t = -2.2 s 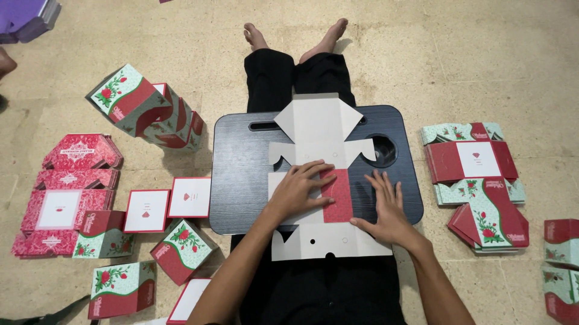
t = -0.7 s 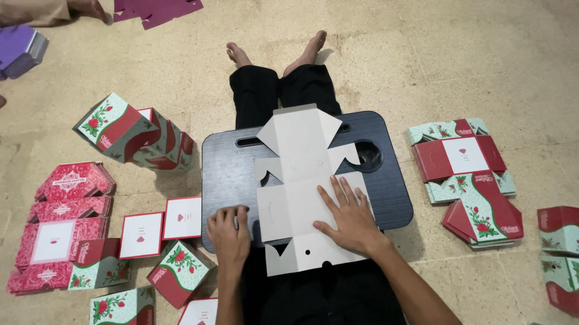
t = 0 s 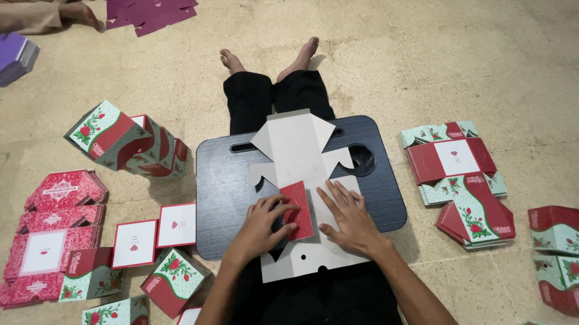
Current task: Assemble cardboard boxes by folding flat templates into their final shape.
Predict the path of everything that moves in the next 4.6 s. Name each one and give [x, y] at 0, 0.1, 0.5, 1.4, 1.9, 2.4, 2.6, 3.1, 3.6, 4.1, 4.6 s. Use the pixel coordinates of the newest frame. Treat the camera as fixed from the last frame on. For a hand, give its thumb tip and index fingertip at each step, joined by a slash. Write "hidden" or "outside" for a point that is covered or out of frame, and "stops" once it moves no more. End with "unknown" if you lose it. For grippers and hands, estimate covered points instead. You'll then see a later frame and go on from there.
left hand: [297, 226]/[298, 210] [296, 222]/[299, 210] [296, 225]/[299, 213] [294, 219]/[296, 208] [293, 222]/[294, 198] [297, 240]/[294, 197] [296, 241]/[293, 196] [289, 220]/[287, 196] [296, 241]/[288, 196] [300, 239]/[290, 197] [288, 224]/[289, 198]
right hand: [316, 226]/[315, 190] [313, 227]/[309, 198] [310, 226]/[305, 200] stops

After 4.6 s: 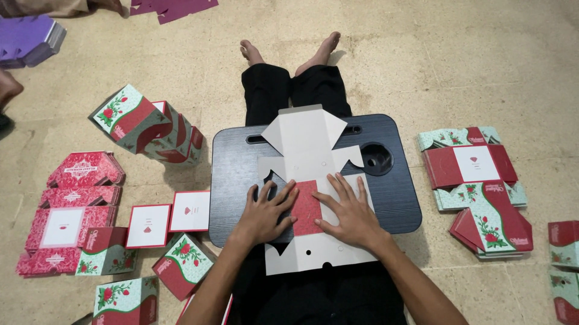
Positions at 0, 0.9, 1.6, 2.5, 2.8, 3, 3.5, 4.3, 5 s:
red and green floral cardboard box template: [309, 188] [308, 187] [309, 186] [308, 178] stops
left hand: [295, 218]/[297, 193] [302, 243]/[298, 188] [306, 288]/[301, 232] [303, 219]/[300, 210] [296, 223]/[300, 207] [298, 222]/[301, 209] [299, 223]/[300, 209] [298, 228]/[299, 207] [296, 228]/[298, 208]
right hand: [313, 222]/[313, 195] [316, 218]/[314, 191] [323, 217]/[316, 194] [337, 220]/[332, 202] [331, 220]/[329, 201] [306, 224]/[311, 186] [305, 227]/[327, 171] [340, 222]/[359, 173] [345, 221]/[364, 179]

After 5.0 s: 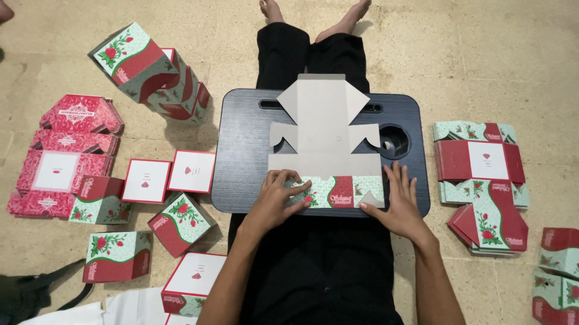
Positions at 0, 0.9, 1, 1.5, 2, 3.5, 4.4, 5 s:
red and green floral cardboard box template: [324, 153] [353, 190] [345, 192] [342, 162] stops
left hand: [308, 206]/[312, 186] [280, 171]/[283, 174] [270, 168]/[283, 161] [271, 201]/[280, 185] [279, 178]/[261, 151] [274, 180]/[275, 173] [266, 182]/[275, 172] [274, 181]/[276, 170]
right hand: [359, 205]/[384, 165] [323, 224]/[324, 199] [322, 208]/[324, 177] [325, 175]/[318, 152] [300, 178]/[299, 156] [283, 185]/[289, 143] stops

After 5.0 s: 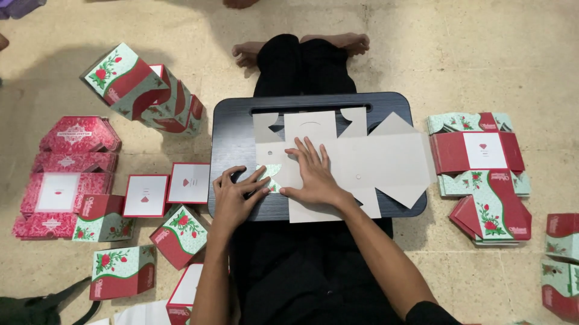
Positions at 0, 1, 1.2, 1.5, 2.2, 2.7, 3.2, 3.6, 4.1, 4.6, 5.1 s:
left hand: [268, 190]/[270, 179] [265, 186]/[266, 178] [269, 184]/[249, 154] [268, 193]/[269, 179] [278, 198]/[270, 199] [273, 129]/[270, 117] [276, 167]/[272, 156] [275, 165]/[264, 148] [271, 164]/[258, 137] [278, 169]/[262, 140] [272, 174]/[270, 134]
right hand: [279, 193]/[285, 152] [280, 193]/[283, 158] [282, 183]/[283, 159] [295, 167]/[304, 142] [295, 163]/[306, 137] [295, 163]/[305, 138] [278, 147]/[301, 132] [254, 136]/[284, 96] [270, 138]/[288, 94] [290, 124]/[297, 99] [350, 179]/[354, 158]

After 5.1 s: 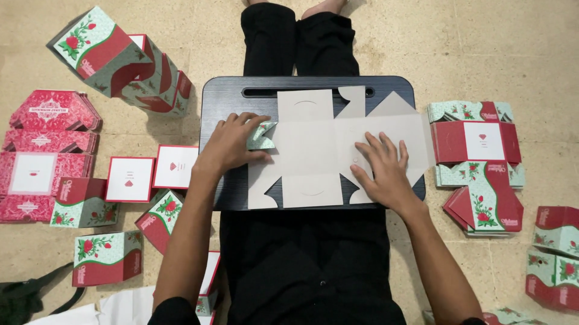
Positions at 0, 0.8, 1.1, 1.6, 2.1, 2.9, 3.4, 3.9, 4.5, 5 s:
left hand: [270, 160]/[269, 118] [320, 198]/[326, 153] [306, 201]/[317, 175] [310, 164]/[304, 140] [308, 162]/[287, 132] [309, 159]/[288, 133] [317, 184]/[302, 139] [255, 192]/[261, 192] [288, 167]/[288, 162] [300, 165]/[306, 158]
right hand: [351, 167]/[356, 145] [364, 209]/[360, 180] [376, 194]/[365, 181] [383, 171]/[382, 152] [363, 163]/[365, 151] [337, 168]/[326, 154] [339, 171]/[327, 157] [335, 166]/[326, 167] [335, 162]/[325, 161] [335, 164]/[324, 162]

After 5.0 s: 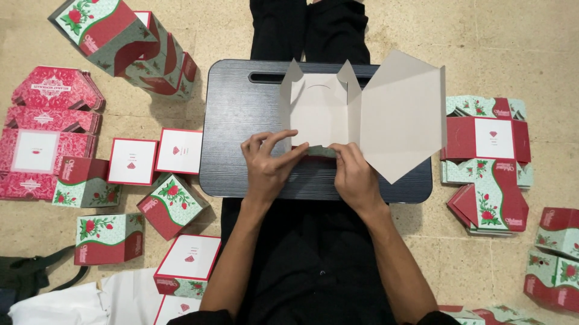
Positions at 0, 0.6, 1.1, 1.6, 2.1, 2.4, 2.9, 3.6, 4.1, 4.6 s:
red and green floral cardboard box template: [346, 125] [326, 121] [314, 117] [316, 125] [302, 128] [295, 129] [292, 127] [295, 112] stops
left hand: [303, 151]/[310, 145] [331, 182]/[335, 164] [320, 144]/[324, 127] [312, 161]/[313, 156] [294, 157]/[304, 156] [289, 164]/[300, 161] [301, 177]/[304, 169] [312, 148]/[308, 149] [322, 138]/[316, 139] [324, 137]/[320, 138]
right hand: [339, 152]/[328, 150] [331, 158]/[335, 159] [308, 183]/[304, 177] [373, 180]/[350, 172] [329, 196]/[338, 193] [323, 190]/[321, 164] [332, 164]/[329, 161] [351, 170]/[343, 167] [362, 144]/[360, 134] [355, 146]/[348, 132]

